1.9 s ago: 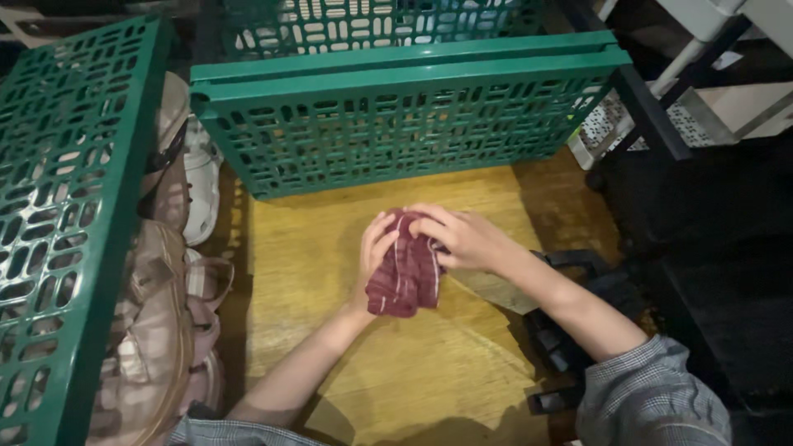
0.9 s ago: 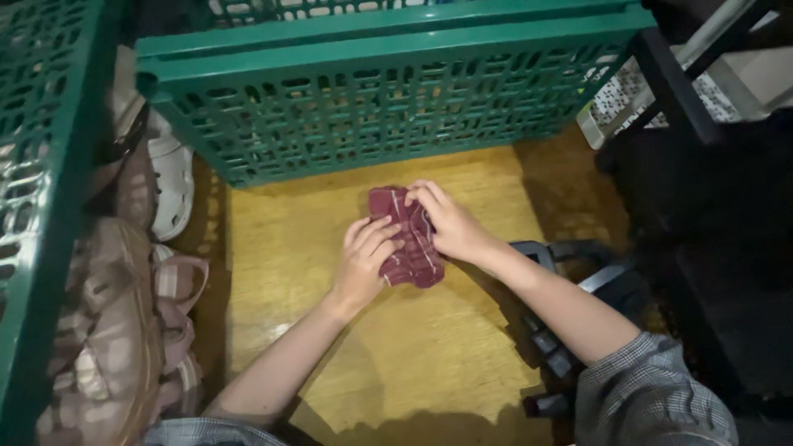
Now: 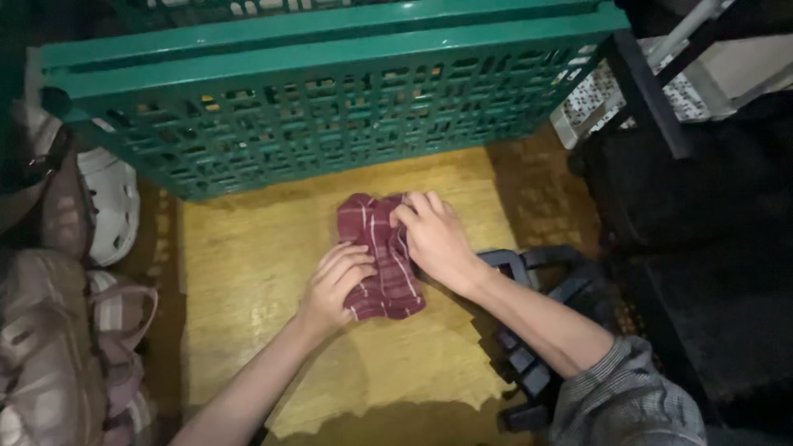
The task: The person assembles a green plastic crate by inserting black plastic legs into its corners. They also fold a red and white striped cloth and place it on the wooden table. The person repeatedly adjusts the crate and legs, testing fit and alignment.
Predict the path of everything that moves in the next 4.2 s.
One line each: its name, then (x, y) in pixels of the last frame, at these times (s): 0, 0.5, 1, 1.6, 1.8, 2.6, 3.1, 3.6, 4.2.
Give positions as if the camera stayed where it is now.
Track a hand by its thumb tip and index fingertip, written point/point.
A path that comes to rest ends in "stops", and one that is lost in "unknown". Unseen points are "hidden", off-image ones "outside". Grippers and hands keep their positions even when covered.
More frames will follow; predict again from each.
red striped cloth: (380, 256) (380, 273) (374, 301) (383, 299) (384, 307) stops
green perforated plastic panel: (347, 111) (347, 111) (347, 111) (347, 111) (347, 111) (283, 171) (276, 158) (255, 151) (246, 135)
black plastic leg: (653, 97) (653, 97) (653, 97) (653, 97) (653, 97) (656, 144) (657, 173) (646, 175) (577, 90)
left hand: (376, 299)/(371, 273) (366, 320)/(380, 295) (407, 260)/(398, 226) (409, 245)/(401, 233) (443, 102)/(423, 86) (402, 130)/(385, 47) (433, 113)/(377, 50) (566, 83)/(499, 53) (574, 63)/(532, 19)
right hand: (411, 230)/(395, 223) (412, 232)/(395, 226) (405, 236)/(406, 230) (416, 227)/(427, 222) (418, 210)/(424, 207) (570, 143)/(625, 89) (613, 73)/(613, 73) (604, 78)/(608, 78) (566, 107)/(593, 55)

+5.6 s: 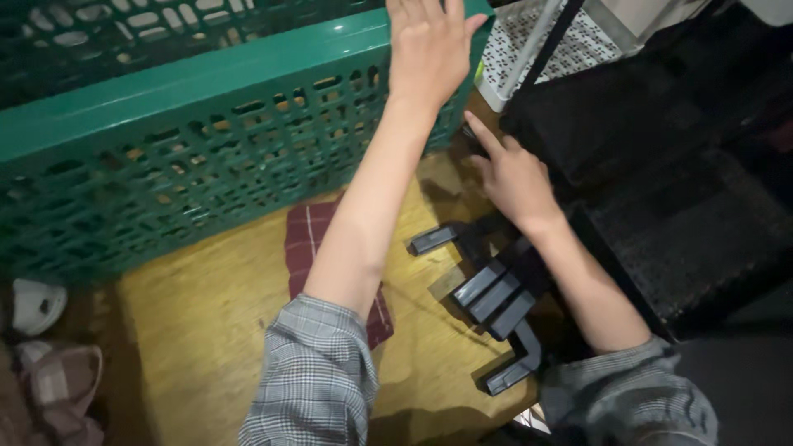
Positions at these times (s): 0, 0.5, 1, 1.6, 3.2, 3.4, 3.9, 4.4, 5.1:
green perforated plastic panel: (223, 149) (232, 146) (236, 145) (241, 143) (241, 143) (241, 143) (241, 143) (241, 143) (221, 159)
black plastic leg: (481, 144) (552, 264) (566, 233) (572, 269) (584, 304) (584, 304) (599, 233) hidden hidden
bunch of black plastic legs: (502, 287) (502, 287) (523, 282) (524, 265) (539, 256) (543, 261) (533, 262) (508, 273) (508, 273)
left hand: (481, 16)/outside (491, 10)/(458, 8) unknown
right hand: (476, 163)/(471, 117) (505, 251)/(474, 231) (494, 252)/(475, 220) (525, 207)/(527, 185) (746, 365)/(730, 321) (711, 387)/(710, 333) (661, 281)/(631, 257) (506, 53)/(518, 26) (492, 61)/(524, 17)

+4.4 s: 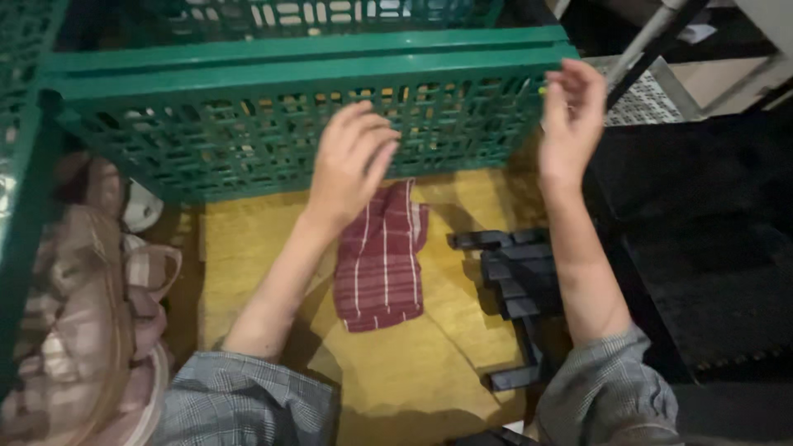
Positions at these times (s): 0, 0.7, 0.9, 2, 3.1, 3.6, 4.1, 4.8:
green perforated plastic panel: (316, 134) (295, 143) (296, 147) (364, 142) (391, 149) (371, 147) (389, 150) (359, 154)
left hand: (394, 148)/(391, 137) (489, 88)/(457, 53) (484, 98)/(453, 64) (117, 106)/(33, 94) (54, 110)/(68, 146) (140, 104)/(127, 118) (297, 140)/(245, 108) (280, 136)/(218, 114)
right hand: (551, 81)/(564, 59) (539, 88)/(573, 55) (553, 86)/(572, 68) (219, 110)/(199, 74) (227, 148)/(251, 107) (345, 116)/(389, 97) (383, 125)/(424, 103) (409, 103)/(418, 61)

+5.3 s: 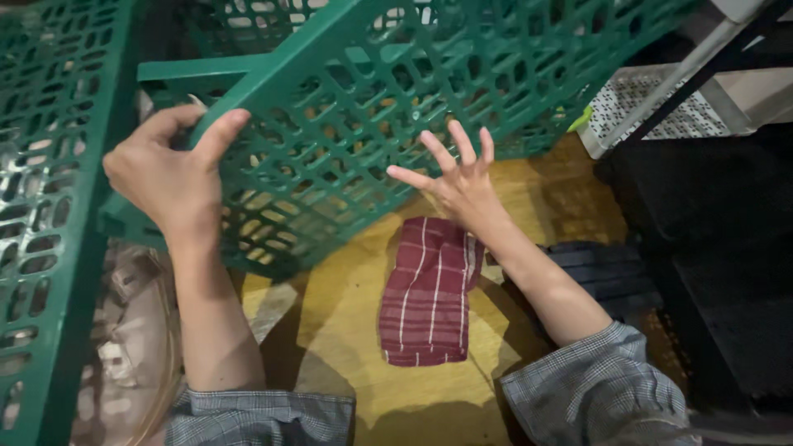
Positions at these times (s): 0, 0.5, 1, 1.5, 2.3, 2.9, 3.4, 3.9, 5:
green perforated plastic panel: (403, 105) (415, 93) (422, 96) (413, 117) (371, 111) (152, 155) outside outside (22, 219)
left hand: (241, 118)/(200, 115) (260, 109)/(239, 131) (309, 157)/(267, 117) (256, 344)/(300, 302) (287, 382)/(323, 335) outside outside outside outside
right hand: (439, 170)/(392, 166) (470, 147)/(452, 124) (457, 161)/(461, 128) (454, 162)/(477, 140) (425, 157)/(421, 135) (181, 109)/(146, 77) (160, 159)/(75, 134) (111, 232)/(78, 216) (150, 226)/(126, 209)

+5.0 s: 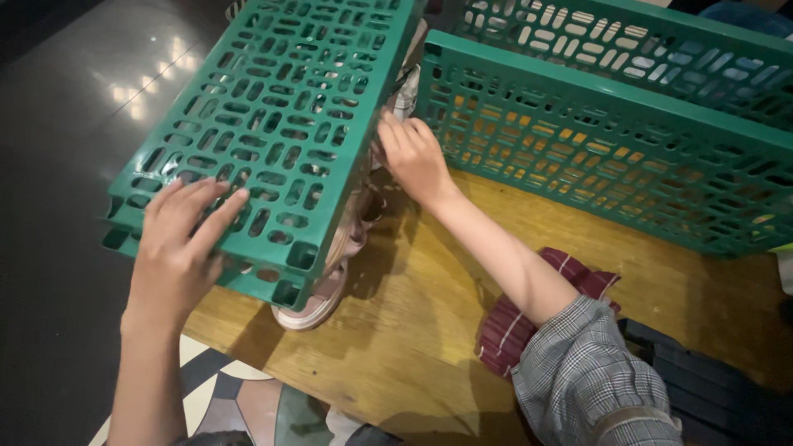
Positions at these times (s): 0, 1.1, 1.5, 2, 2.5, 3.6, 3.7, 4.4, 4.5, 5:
green perforated plastic panel: (291, 99) (318, 130) (601, 194) stops
green perforated plastic panel: (613, 139) (613, 139) (613, 139) (613, 139) (635, 154) (607, 174) (618, 180) (664, 200) (654, 200) (632, 206)
left hand: (211, 241)/(241, 193) (366, 313)/(358, 276) (474, 348)/(487, 328) (621, 262)/(626, 248) (705, 154)/(714, 109) (746, 166)/(720, 145) (747, 174)/(722, 151) (744, 193)/(727, 169) (744, 196)/(726, 171) (742, 201)/(717, 177)
right hand: (385, 141)/(383, 122) (443, 152)/(411, 118) (546, 191)/(532, 161) (723, 232)/(736, 202) (688, 225)/(740, 198) outside outside outside outside outside

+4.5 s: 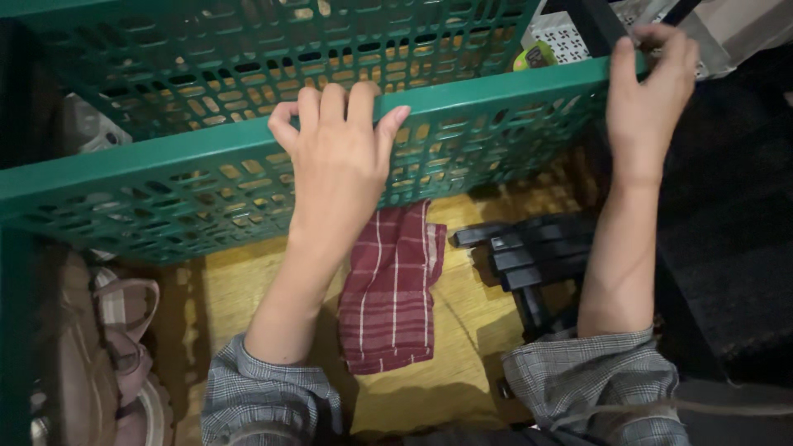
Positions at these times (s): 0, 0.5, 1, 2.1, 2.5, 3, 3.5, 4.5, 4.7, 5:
green perforated plastic panel: (316, 167) (313, 178) (308, 177) (313, 175) (307, 174) (312, 175) (313, 181) (307, 184) (304, 172) (315, 159)
left hand: (403, 110)/(373, 92) (407, 115)/(373, 101) (406, 114)/(372, 101) (401, 113)/(367, 100) (402, 114)/(370, 99) (406, 117)/(372, 106) (404, 121)/(371, 109) (402, 128)/(374, 95) (356, 150)/(333, 88) (129, 125)/(18, 94)
right hand: (629, 47)/(639, 34) (625, 37)/(627, 46) (618, 54)/(621, 41) (608, 66)/(625, 39) (623, 53)/(630, 44) (612, 39)/(619, 51) (614, 54)/(603, 31) (424, 102)/(425, 88) (418, 95)/(421, 92) (313, 82)/(326, 75)

